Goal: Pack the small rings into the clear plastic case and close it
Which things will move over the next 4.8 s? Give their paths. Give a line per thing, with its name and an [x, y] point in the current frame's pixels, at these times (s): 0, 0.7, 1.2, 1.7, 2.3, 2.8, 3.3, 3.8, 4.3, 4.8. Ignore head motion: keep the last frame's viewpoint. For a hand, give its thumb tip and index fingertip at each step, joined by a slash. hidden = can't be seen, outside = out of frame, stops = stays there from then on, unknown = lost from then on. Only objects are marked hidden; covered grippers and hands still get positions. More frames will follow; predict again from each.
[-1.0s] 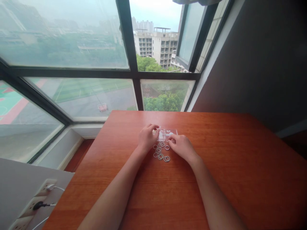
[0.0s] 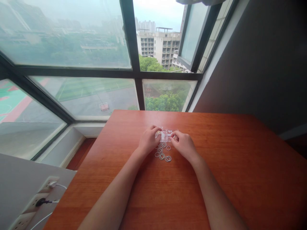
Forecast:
small white ring: [170, 136] [169, 133] [161, 130] hidden hidden hidden hidden hidden hidden hidden
small white ring: [168, 148] [168, 148] [168, 148] [168, 148] [168, 136] [169, 134] [168, 134] [161, 131] hidden hidden
left hand: [160, 135]/[162, 132] [167, 136]/[168, 137] [161, 130]/[162, 128] [157, 131]/[159, 130] [162, 133]/[164, 133] [167, 137]/[168, 138] [167, 137]/[168, 137] [161, 130]/[162, 129] [154, 129]/[157, 127] [154, 130]/[157, 128]
right hand: [173, 139]/[171, 140] [172, 134]/[172, 135] [171, 137]/[170, 137] [170, 148]/[169, 149] [171, 139]/[170, 139] [172, 136]/[171, 136] [171, 136]/[171, 136] [171, 137]/[170, 137] [171, 139]/[169, 138] [161, 149]/[160, 149]

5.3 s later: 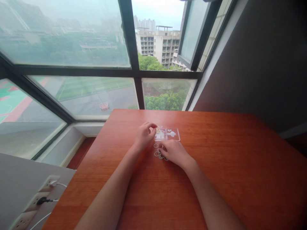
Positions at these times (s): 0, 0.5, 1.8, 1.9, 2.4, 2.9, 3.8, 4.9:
small white ring: [160, 149] [161, 146] [157, 132] [157, 132] hidden hidden hidden hidden
small white ring: [163, 144] [163, 144] [163, 144] [163, 144] [163, 144] [163, 144] [164, 135] [157, 133]
left hand: [155, 129]/[157, 128] [155, 130]/[157, 129] [156, 133]/[157, 133] [156, 133]/[158, 133] [155, 132]/[157, 132] [155, 132]/[157, 132] [163, 134]/[163, 134] [156, 135]/[157, 135]
right hand: [162, 149]/[160, 149] [163, 146]/[163, 148] [170, 135]/[170, 134] [170, 135]/[170, 134] [165, 144]/[165, 142] [165, 146]/[165, 145] [166, 139]/[166, 139] [170, 139]/[168, 138]

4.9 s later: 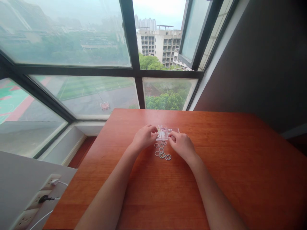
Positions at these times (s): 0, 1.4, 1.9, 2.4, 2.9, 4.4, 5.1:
small white ring: [164, 142] [165, 134] [163, 132] [158, 131] hidden hidden hidden
small white ring: [161, 149] [161, 149] [161, 149] [161, 149] [161, 148] [160, 133] hidden
left hand: [157, 135]/[157, 134] [163, 134]/[163, 136] [162, 134]/[162, 135] [156, 132]/[157, 133] [155, 132]/[157, 132] [160, 133]/[160, 135] [156, 132]/[157, 133]
right hand: [170, 138]/[168, 138] [168, 137]/[167, 137] [168, 137]/[167, 137] [169, 137]/[167, 137] [162, 147]/[160, 147] [168, 135]/[168, 136] [164, 141]/[163, 142]

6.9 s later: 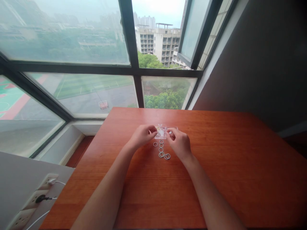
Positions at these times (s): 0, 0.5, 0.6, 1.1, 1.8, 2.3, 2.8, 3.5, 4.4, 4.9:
small white ring: [155, 144] [155, 144] [155, 144] [158, 145] [161, 138] [164, 131] [157, 132] [160, 133] hidden hidden
left hand: [156, 133]/[156, 134] [153, 130]/[154, 131] [154, 130]/[155, 131] [155, 131]/[156, 132] [156, 131]/[158, 132] [164, 133]/[165, 132] [157, 133]/[157, 133] [156, 135]/[161, 135] [154, 134]/[158, 134] [152, 132]/[156, 131]
right hand: [168, 134]/[167, 133] [159, 142]/[158, 142] [158, 145]/[157, 146] [161, 143]/[160, 143] [162, 140]/[161, 140] [164, 133]/[164, 135] [167, 131]/[167, 132] [167, 132]/[166, 133] [167, 136]/[166, 137] [165, 151]/[162, 152]

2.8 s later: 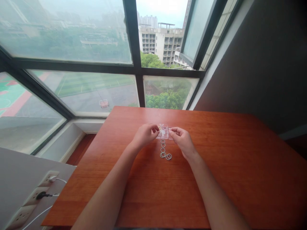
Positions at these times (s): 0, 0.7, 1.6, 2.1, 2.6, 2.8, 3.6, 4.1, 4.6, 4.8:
small white ring: [163, 155] [163, 155] [163, 155] [163, 155] [163, 153] [163, 143] [167, 131] hidden hidden hidden
right hand: [168, 131]/[169, 132] [168, 131]/[168, 133] [168, 136]/[167, 137] [166, 151]/[163, 152] [166, 152]/[164, 154] [166, 144]/[165, 146] [171, 134]/[170, 134] [167, 140]/[166, 140] [166, 148]/[165, 149] [166, 144]/[165, 145]

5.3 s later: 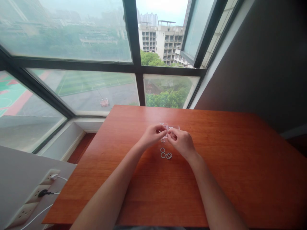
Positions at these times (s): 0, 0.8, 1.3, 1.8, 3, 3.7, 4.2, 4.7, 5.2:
small white ring: [163, 140] [163, 140] [169, 144] [169, 142] [168, 131] hidden hidden hidden hidden
small white ring: [163, 150] [163, 150] [163, 150] [163, 150] [163, 150] [163, 150] [164, 148] [168, 130] [165, 130]
left hand: [168, 132]/[168, 134] [158, 128]/[159, 128] [158, 129]/[160, 129] [159, 130]/[161, 131] [165, 133]/[165, 135] [159, 130]/[160, 131] [159, 130]/[160, 131] [168, 132]/[168, 134] [164, 132]/[165, 133]
right hand: [169, 135]/[168, 135] [169, 140]/[166, 140] [172, 143]/[170, 144] [170, 141]/[170, 142] [171, 133]/[172, 133] [168, 144]/[166, 145] [167, 146]/[167, 148] [171, 133]/[171, 133] [174, 132]/[173, 132]

